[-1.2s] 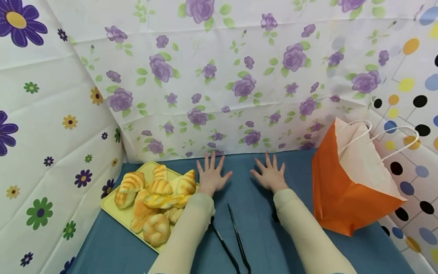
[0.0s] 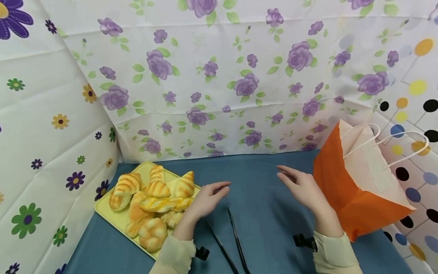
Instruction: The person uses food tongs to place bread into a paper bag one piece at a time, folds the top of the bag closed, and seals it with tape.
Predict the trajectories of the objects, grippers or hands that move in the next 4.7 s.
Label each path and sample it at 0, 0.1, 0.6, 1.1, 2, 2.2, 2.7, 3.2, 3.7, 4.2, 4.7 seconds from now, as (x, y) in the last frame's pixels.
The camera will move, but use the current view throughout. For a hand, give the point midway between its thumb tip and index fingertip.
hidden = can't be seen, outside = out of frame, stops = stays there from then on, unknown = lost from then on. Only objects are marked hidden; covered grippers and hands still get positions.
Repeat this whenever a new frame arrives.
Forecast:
orange paper bag: (353, 184) (353, 184) (353, 184) (353, 184) (351, 181) (350, 181) (348, 180) (344, 181) (343, 183) (339, 180) (326, 179)
left hand: (228, 184) (225, 185) (219, 183) (218, 182) (216, 185) (217, 184) (216, 185) (216, 186) (217, 185) (222, 187) (223, 188)
right hand: (273, 170) (277, 172) (305, 179) (360, 176) (368, 188) (366, 191) (359, 192) (354, 193) (364, 192) (362, 197) (347, 198)

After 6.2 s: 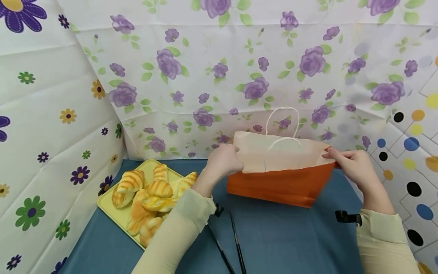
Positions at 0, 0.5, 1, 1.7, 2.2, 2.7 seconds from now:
left hand: (237, 159) (244, 169) (242, 172) (237, 165) (239, 158) (239, 155)
right hand: (320, 154) (310, 153) (313, 156) (316, 157) (316, 160) (318, 164)

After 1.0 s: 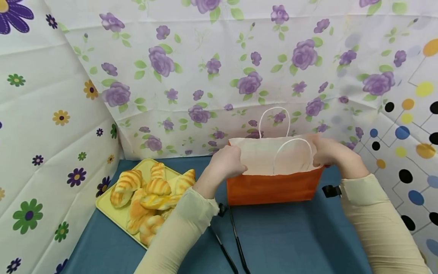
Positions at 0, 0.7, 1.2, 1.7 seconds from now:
left hand: (238, 167) (233, 160) (235, 153) (235, 151)

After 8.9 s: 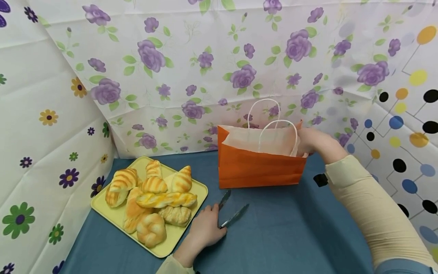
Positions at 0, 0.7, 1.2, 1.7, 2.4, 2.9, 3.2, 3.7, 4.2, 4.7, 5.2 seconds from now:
metal food tongs: (216, 221) (219, 224) (200, 223) (163, 209) (132, 204) (133, 199) (133, 198) (137, 195) stops
left hand: (220, 214) (223, 216) (208, 218) (174, 202) (143, 199) (143, 196) (144, 197) (147, 195) (146, 194) (149, 190) (145, 193)

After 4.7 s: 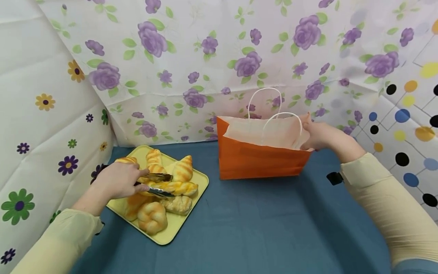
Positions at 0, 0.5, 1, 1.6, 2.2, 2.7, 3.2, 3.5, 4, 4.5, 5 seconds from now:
orange paper bag: (262, 148) (261, 149) (262, 148) (260, 148) (260, 148) (260, 149) (259, 151) (259, 153) (257, 154) stops
metal food tongs: (140, 183) (139, 183) (140, 183) (143, 182) (138, 177) (145, 152) (182, 124) (199, 124) (216, 124) (226, 123) (236, 126)
long twisted yellow bread: (169, 188) (168, 188) (168, 189) (169, 188) (168, 182) (183, 150) (223, 120) (240, 121) (256, 119) (264, 118) (269, 127)
left hand: (150, 180) (146, 183) (145, 183) (150, 181) (145, 177) (152, 150) (183, 125) (201, 123) (218, 123) (227, 122) (236, 125)

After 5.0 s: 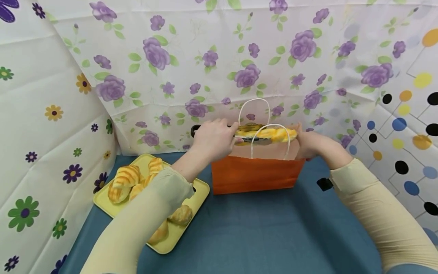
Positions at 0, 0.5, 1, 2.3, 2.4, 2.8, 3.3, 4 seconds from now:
metal food tongs: (236, 134) (246, 146) (257, 147) (249, 144) (248, 143) (245, 140) (234, 135) (197, 142)
long twisted yellow bread: (268, 135) (265, 154) hidden hidden hidden hidden hidden hidden
left hand: (236, 133) (240, 150) (253, 154) (250, 145) (250, 144) (246, 139) (235, 133) (198, 140)

